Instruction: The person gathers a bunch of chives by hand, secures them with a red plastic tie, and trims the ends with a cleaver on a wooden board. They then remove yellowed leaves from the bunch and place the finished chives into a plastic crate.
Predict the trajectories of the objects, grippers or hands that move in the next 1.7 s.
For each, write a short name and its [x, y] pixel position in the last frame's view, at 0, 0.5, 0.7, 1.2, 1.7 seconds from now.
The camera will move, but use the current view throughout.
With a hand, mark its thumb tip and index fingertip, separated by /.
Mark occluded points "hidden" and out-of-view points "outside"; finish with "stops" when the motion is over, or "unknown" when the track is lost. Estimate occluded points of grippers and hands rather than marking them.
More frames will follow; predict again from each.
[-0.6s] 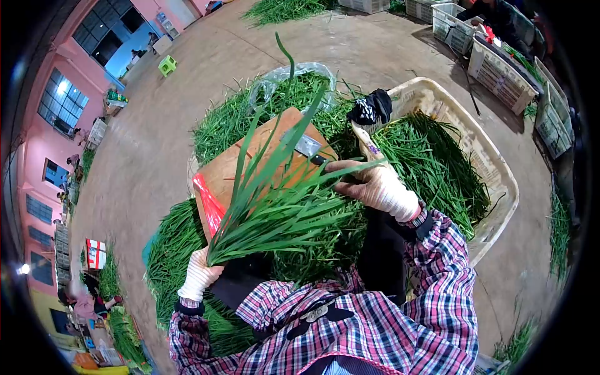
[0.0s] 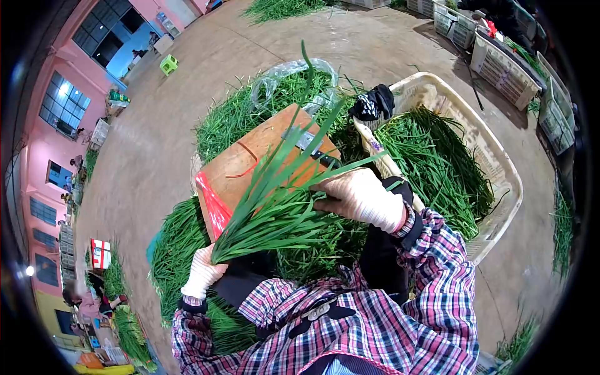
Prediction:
bunch of green chives: [266, 214] [259, 213] [255, 208] [227, 189] [230, 182]
left hand: [230, 258]/[232, 247] [230, 261]/[231, 250] [228, 256]/[227, 251] [224, 246]/[224, 247] [228, 246]/[231, 240]
right hand: [320, 206]/[315, 188] [317, 211]/[318, 204] [344, 187]/[341, 190] [342, 247]/[325, 221] [314, 250]/[304, 234]

